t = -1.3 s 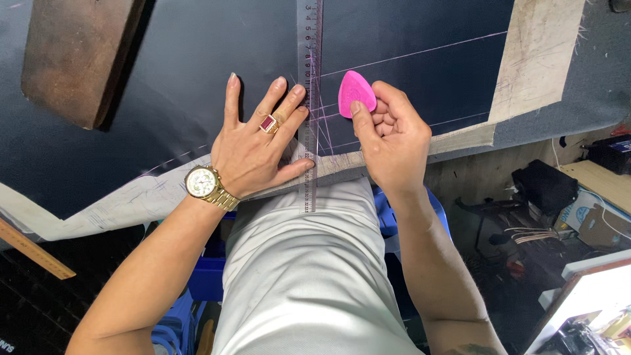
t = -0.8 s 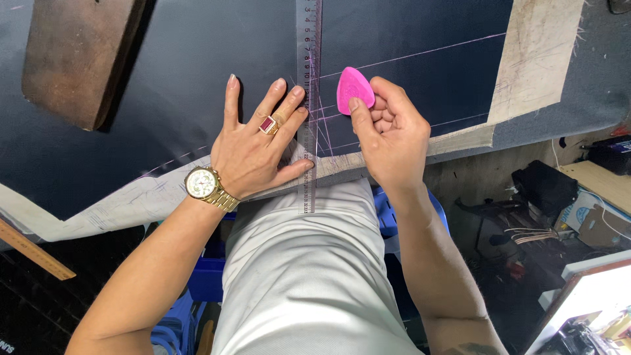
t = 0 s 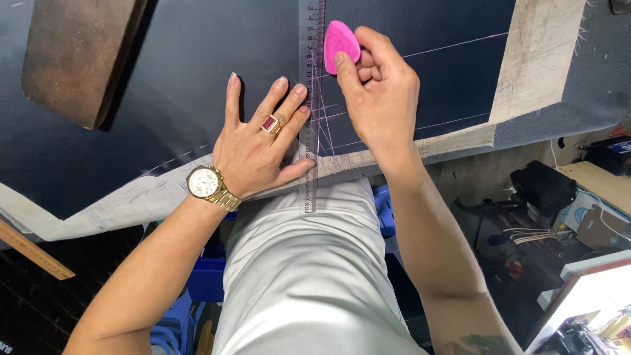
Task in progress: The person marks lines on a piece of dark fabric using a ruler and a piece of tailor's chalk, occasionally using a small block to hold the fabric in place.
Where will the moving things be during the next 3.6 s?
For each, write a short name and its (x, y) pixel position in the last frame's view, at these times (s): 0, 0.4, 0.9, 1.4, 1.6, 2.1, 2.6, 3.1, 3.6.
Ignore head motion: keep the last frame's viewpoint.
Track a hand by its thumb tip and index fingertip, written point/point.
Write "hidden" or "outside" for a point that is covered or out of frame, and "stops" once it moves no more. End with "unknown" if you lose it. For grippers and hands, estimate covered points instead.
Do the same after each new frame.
clear plastic ruler: (312, 104) (311, 104) (309, 99) (304, 88) (125, 112) outside stops
pink tailor's chalk: (340, 46) (336, 52) (394, 164) (527, 77) (458, 52) (193, 24) (435, 43) (490, 46) (520, 77)
left hand: (317, 158)/(308, 106) (317, 158)/(308, 107) (307, 161)/(297, 135) (298, 204)/(301, 197) (207, 228)/(198, 215) (12, 216)/(5, 203) (216, 80)/(226, 64) (236, 51)/(244, 29) outside
right hand: (340, 56)/(346, 39) (337, 62)/(336, 51) (395, 176)/(406, 155) (533, 86)/(544, 72) (467, 61)/(476, 43) (206, 44)/(218, 29) (441, 51)/(439, 56) (498, 54)/(493, 60) (531, 83)/(517, 89)

